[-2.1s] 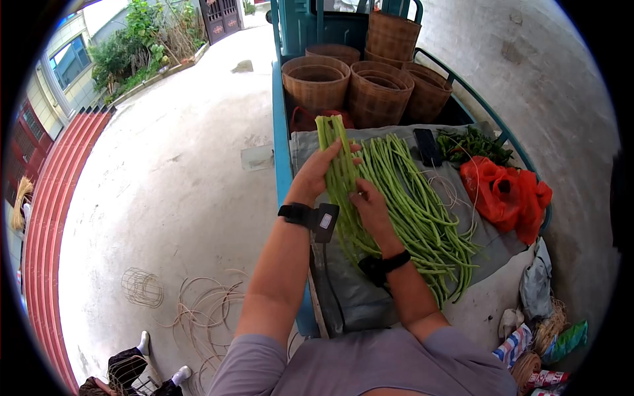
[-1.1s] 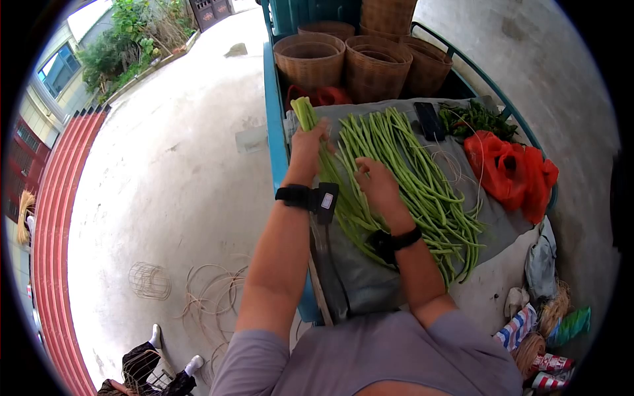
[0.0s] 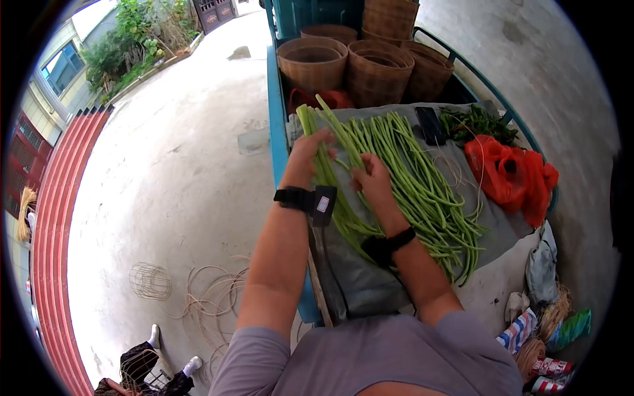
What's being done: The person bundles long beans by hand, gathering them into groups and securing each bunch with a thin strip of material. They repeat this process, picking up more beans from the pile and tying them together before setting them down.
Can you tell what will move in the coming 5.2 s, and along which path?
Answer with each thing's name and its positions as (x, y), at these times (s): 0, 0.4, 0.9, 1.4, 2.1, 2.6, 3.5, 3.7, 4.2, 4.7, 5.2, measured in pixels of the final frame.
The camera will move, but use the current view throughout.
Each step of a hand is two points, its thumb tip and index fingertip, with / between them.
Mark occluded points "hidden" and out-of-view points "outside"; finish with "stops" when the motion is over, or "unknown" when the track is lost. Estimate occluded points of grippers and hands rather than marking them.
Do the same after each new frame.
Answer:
bunch of long green beans: (334, 194) (339, 184) (341, 181) (342, 181) (338, 200) (337, 197) (341, 186) (340, 182) (342, 181) (344, 183) (349, 182)
single long green bean: hidden hidden hidden hidden (373, 210) (379, 206) (364, 183) (367, 186) (375, 181) (358, 171) hidden
left hand: (327, 129)/(326, 131) (333, 122)/(340, 122) (334, 119)/(345, 122) (332, 117)/(340, 121) (326, 132)/(322, 137) (322, 131)/(320, 135) (326, 124)/(332, 126) (329, 121)/(335, 121) (336, 122)/(339, 119) (334, 118)/(347, 118) (335, 121)/(344, 119)
right hand: (353, 168)/(355, 159) (360, 166)/(354, 163) (356, 166)/(351, 164) (356, 175)/(358, 168) (358, 176)/(359, 170) (356, 174)/(361, 165) (354, 182)/(360, 167) (360, 184)/(364, 171) (369, 173)/(374, 161) (361, 176)/(361, 154) (371, 180)/(367, 159)

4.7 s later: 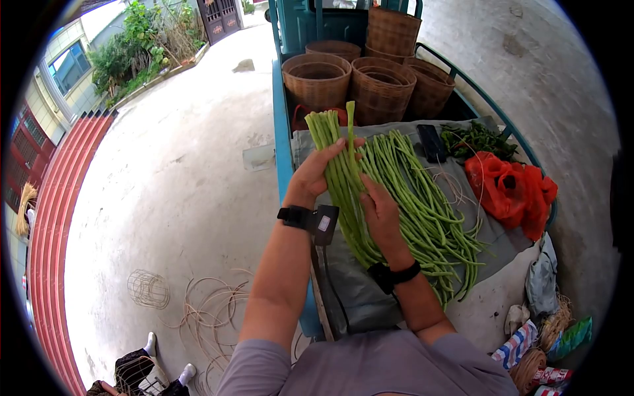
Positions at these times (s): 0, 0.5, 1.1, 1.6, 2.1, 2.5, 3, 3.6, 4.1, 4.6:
bunch of long green beans: (348, 201) (353, 201) (351, 209) (352, 210) (350, 210) (350, 207) (348, 206) (347, 208) (348, 213) (349, 216)
left hand: (339, 138)/(351, 137) (340, 142)/(349, 139) (350, 152)/(355, 141) (352, 154)/(356, 141) (354, 154)/(356, 144) (358, 155)/(358, 150) (355, 157)/(357, 150) (352, 148)/(354, 147) (352, 147)/(355, 141) (354, 152)/(356, 145)
right hand: (364, 194)/(364, 173) (373, 199)/(370, 178) (354, 145)/(348, 128) (346, 137)/(344, 124) (345, 132)/(347, 124) (346, 124)/(348, 117) (350, 121)/(341, 106) (367, 122)/(368, 118) (341, 139)/(344, 133) (356, 128)/(342, 108)

